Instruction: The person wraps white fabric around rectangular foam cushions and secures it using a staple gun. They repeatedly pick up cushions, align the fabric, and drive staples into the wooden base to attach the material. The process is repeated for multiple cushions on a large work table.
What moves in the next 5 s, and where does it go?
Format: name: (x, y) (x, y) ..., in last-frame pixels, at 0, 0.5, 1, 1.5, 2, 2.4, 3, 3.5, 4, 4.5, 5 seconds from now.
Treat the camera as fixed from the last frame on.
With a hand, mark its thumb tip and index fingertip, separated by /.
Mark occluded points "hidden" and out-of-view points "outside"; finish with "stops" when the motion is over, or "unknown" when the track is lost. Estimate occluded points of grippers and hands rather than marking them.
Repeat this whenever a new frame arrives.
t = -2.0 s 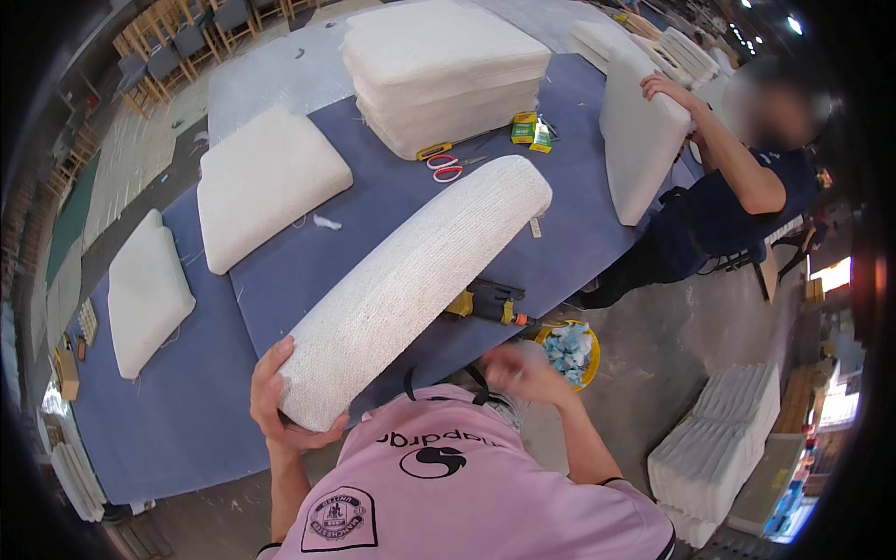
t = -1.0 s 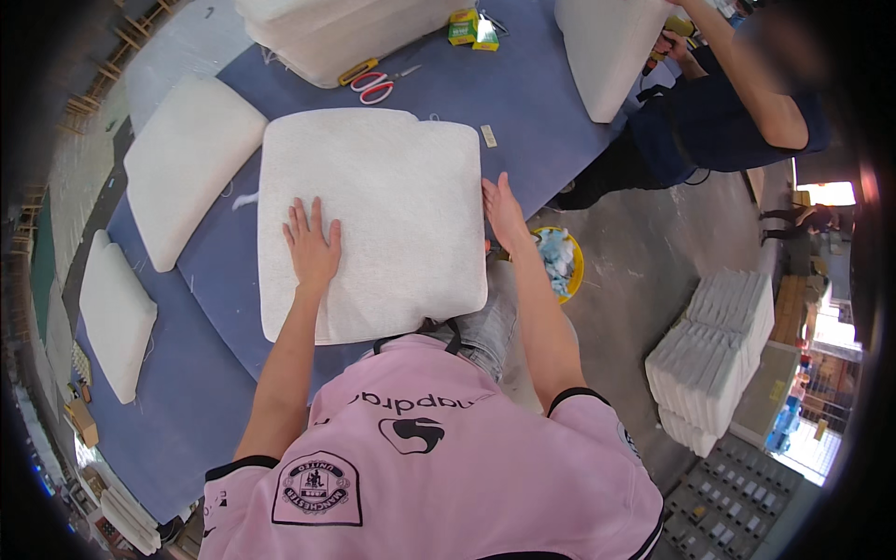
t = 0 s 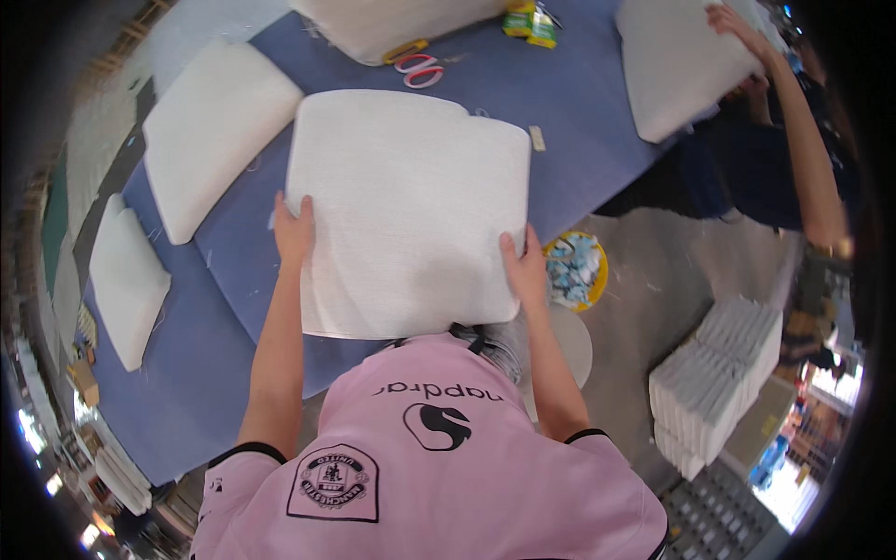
white fabric-covered seat cushion with wooden base: (410, 214) (409, 198) (296, 107) (305, 236) (324, 217) (324, 196) (325, 183) (335, 191) (334, 194) (339, 201) (323, 207)
yellow and black staple gun: (482, 244) (482, 244) (482, 244) (482, 244) (482, 244) (482, 244) (482, 244) (482, 244) (474, 226) (643, 225) (586, 216)
left hand: (312, 197)/(286, 191) (282, 190)/(276, 208) outside (287, 259)/(245, 72) outside (458, 38)/outside (424, 110)/outside (394, 69)/outside (440, 44)/outside (413, 61)/outside (402, 101)/outside
right hand: (503, 237)/(528, 225) (512, 201)/(539, 194) (359, 272)/(402, 221) (451, 193)/(415, 201) (431, 57)/(415, 114) (447, 117)/(429, 153) (420, 126)/(394, 164) (411, 202)/(416, 199) (458, 231)/(467, 187) (494, 183)/(519, 127) (458, 183)/(495, 103)

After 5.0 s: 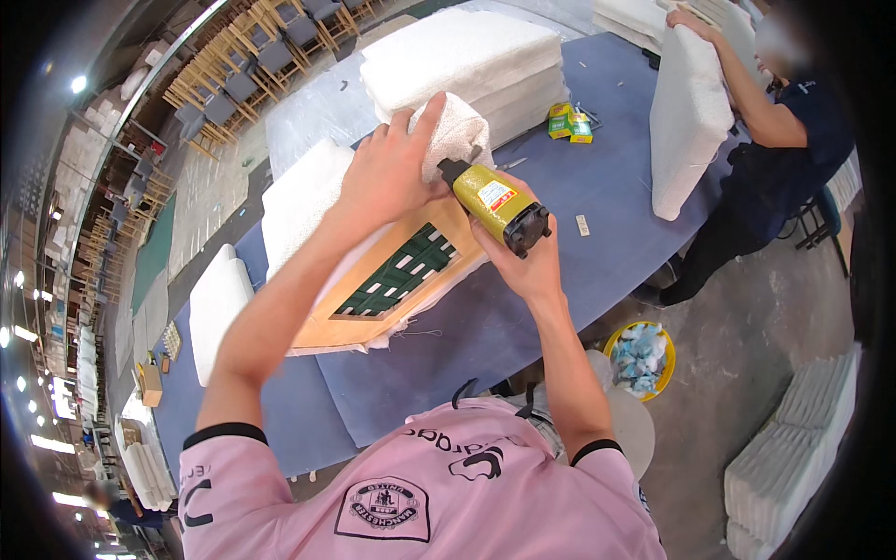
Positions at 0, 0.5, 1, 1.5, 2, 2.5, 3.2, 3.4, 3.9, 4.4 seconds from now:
white fabric-covered seat cushion with wooden base: (392, 245) (415, 248) (425, 242) (429, 256) (435, 256) (432, 253) (410, 246) (409, 252) (410, 254) (423, 248)
yellow and black staple gun: (493, 204) (496, 299) (490, 281) (523, 259) (556, 231) (548, 231) (470, 302) (466, 293) (511, 247) (499, 241)
left hand: (442, 186)/(441, 97) (467, 182)/(452, 107) (473, 117)/(469, 105) (484, 168)/(488, 114) (466, 182)/(495, 112) (462, 192)/(485, 110) (431, 132)/(438, 138) (440, 147)/(441, 118) (439, 184)/(447, 123) (432, 199)/(451, 123)
right hand: (471, 231)/(488, 178) (473, 309)/(486, 253) (470, 293)/(485, 240) (497, 281)/(514, 229) (513, 251)/(529, 197) (503, 252)/(521, 192) (461, 305)/(475, 248) (462, 296)/(474, 241) (484, 262)/(510, 218) (470, 268)/(486, 208)

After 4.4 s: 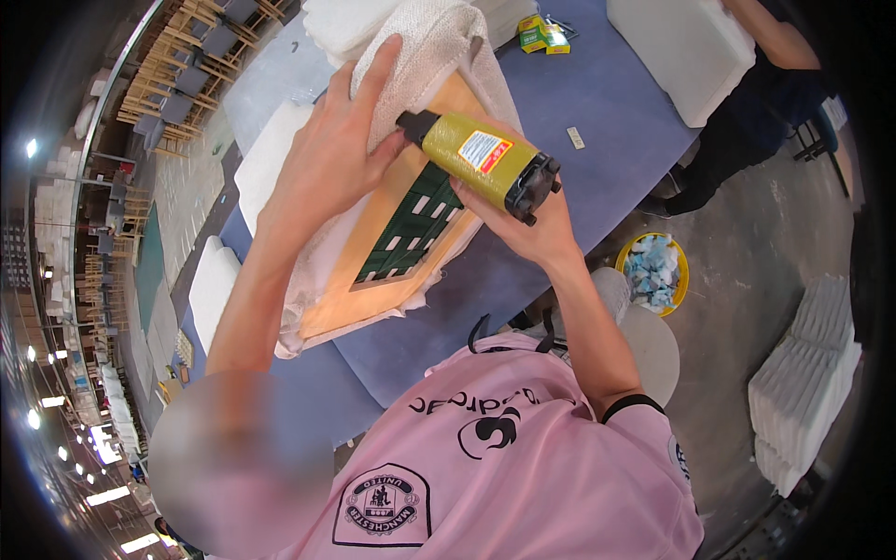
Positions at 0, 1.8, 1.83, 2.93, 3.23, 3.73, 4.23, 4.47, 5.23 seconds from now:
white fabric-covered seat cushion with wooden base: (396, 189) (386, 193) (384, 192) (345, 204) (343, 204) (339, 208) (333, 192) (335, 195) (340, 203)
yellow and black staple gun: (480, 160) (456, 180) (455, 181) (421, 215) (430, 175) (394, 171) (404, 210) (393, 259) (386, 202)
left hand: (396, 132)/(397, 40) (373, 156)/(367, 73) (374, 156)/(368, 73) (318, 134)/(305, 99) (324, 152)/(297, 103) (319, 178)/(288, 111) (311, 182)/(282, 115) (271, 153)/(287, 130) (314, 199)/(294, 137)
right hand: (456, 201)/(461, 128) (435, 216)/(433, 143) (436, 216)/(433, 143) (407, 235)/(392, 175) (404, 207)/(406, 160) (383, 211)/(370, 146) (400, 245)/(376, 179) (393, 277)/(368, 222) (378, 241)/(360, 173)

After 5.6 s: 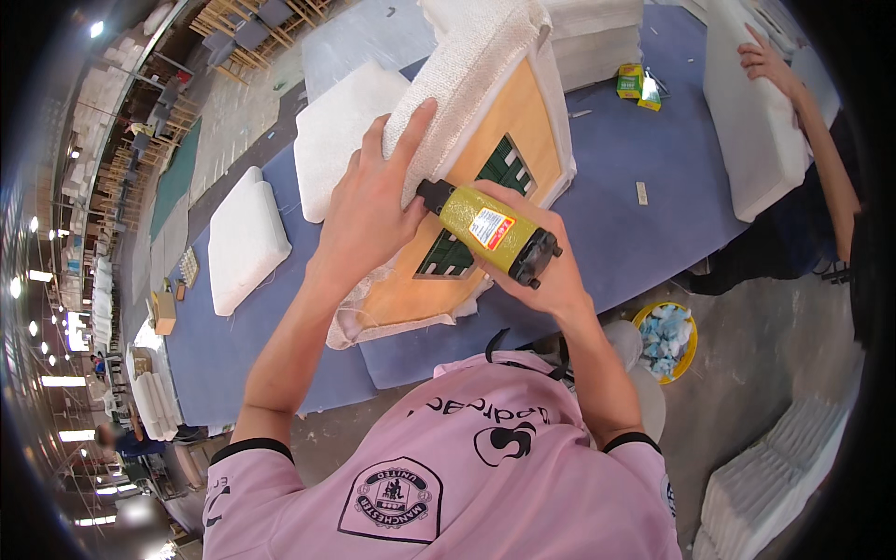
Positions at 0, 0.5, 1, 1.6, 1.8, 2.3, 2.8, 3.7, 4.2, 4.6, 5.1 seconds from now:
white fabric-covered seat cushion with wooden base: (455, 175) (448, 183) (439, 183) (452, 196) (443, 185) (428, 192) (439, 189) (437, 190) (438, 186) (446, 179) (421, 200)
yellow and black staple gun: (490, 230) (474, 287) (520, 231) (479, 246) (477, 248) (505, 230) (485, 248) (489, 257) (463, 260) (457, 281) (569, 244)
left hand: (424, 193)/(430, 105) (379, 147)/(384, 128) (407, 188)/(401, 126) (409, 213)/(410, 129) (411, 217)/(405, 127) (411, 204)/(396, 147) (396, 223)/(392, 147) (390, 227)/(355, 154) (377, 241)/(356, 157) (387, 250)/(364, 159) (394, 319)/(348, 255)
right hand: (480, 259)/(476, 185) (459, 298)/(457, 245) (484, 264)/(486, 195) (462, 275)/(462, 207) (457, 272)/(457, 208) (475, 260)/(480, 210) (458, 274)/(460, 217) (450, 288)/(455, 219) (440, 290)/(435, 230) (437, 298)/(432, 242) (565, 261)/(561, 231)

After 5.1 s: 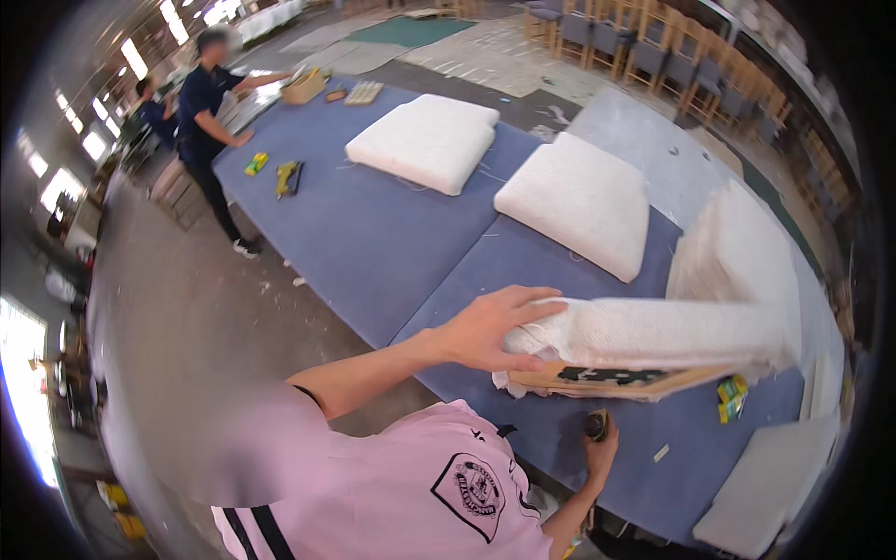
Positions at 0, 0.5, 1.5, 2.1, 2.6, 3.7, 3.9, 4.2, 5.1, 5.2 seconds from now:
white fabric-covered seat cushion with wooden base: (637, 343) (647, 381) (685, 380) (687, 369) (678, 361) (684, 366) (682, 367) (681, 383) (685, 435) (689, 433)
yellow and black staple gun: (598, 426) (586, 457) stops
small beige rectangular strip: (661, 452) (661, 452) (661, 452) (661, 452) (661, 452) (661, 452) (661, 452) (661, 452) (718, 481) (666, 453)
left hand: (532, 370)/(558, 303) (526, 404)/(560, 369) (575, 383)/(621, 339) (568, 363)/(613, 305) (600, 379)/(639, 334) (624, 339)/(629, 306) (619, 366)/(632, 319) (606, 391)/(624, 306) (598, 436)/(633, 357) (605, 432)/(639, 359)
right hand: (587, 432)/(607, 415) (746, 391)/(740, 373) (617, 378)/(589, 405) (615, 374)/(608, 368) (634, 363)/(619, 361) (621, 351)/(597, 375) (616, 363)/(599, 383) (630, 411)/(624, 414) (716, 485)/(738, 482) (653, 450)/(675, 439)

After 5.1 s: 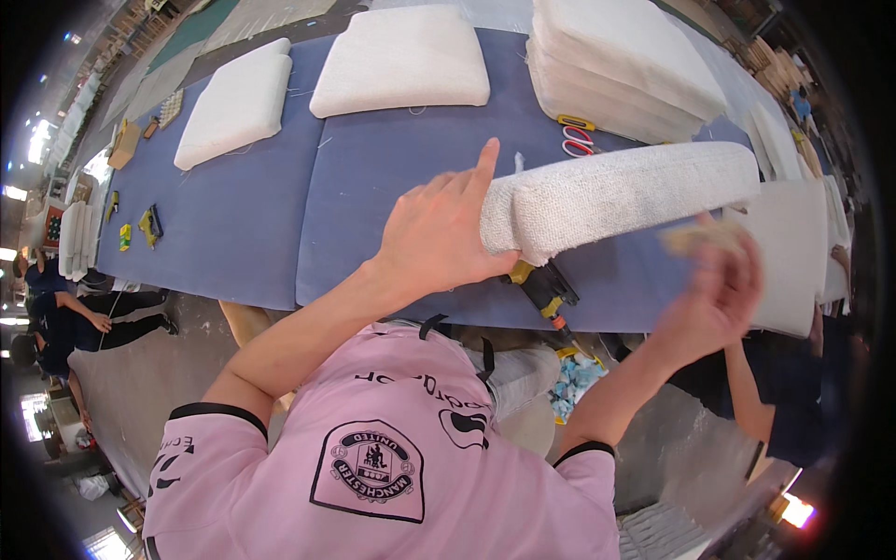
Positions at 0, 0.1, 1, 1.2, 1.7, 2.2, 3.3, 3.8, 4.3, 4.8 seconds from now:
white fabric-covered seat cushion with wooden base: (616, 200) (617, 193) (637, 191) (636, 192) (624, 188) (628, 178) (563, 144) (564, 151) (564, 159) (574, 155)
yellow and black staple gun: (543, 287) (543, 287) (543, 287) (543, 287) (543, 287) (543, 287) (543, 287) (542, 248) (492, 234) (501, 250)
small beige rectangular strip: (696, 238) (549, 212) (503, 224) (505, 224) (503, 219) (494, 210) hidden (593, 268) stops
left hand: (506, 251)/(484, 141) (510, 242)/(485, 136) (505, 254)/(482, 144) (513, 258)/(480, 142) (509, 256)/(467, 131) (495, 242)/(468, 119) (482, 150)/(449, 87) (482, 152)/(446, 87) (437, 165)/(450, 99) (445, 178)/(456, 108)
right hand: (700, 247)/(729, 234) (570, 231)/(585, 200) (517, 206)/(513, 188) (513, 213)/(509, 193) (509, 210)/(507, 193) (503, 198)/(502, 179) (547, 235)/(560, 219) (530, 266)/(555, 232) (463, 259)/(506, 191) (477, 269)/(509, 207)

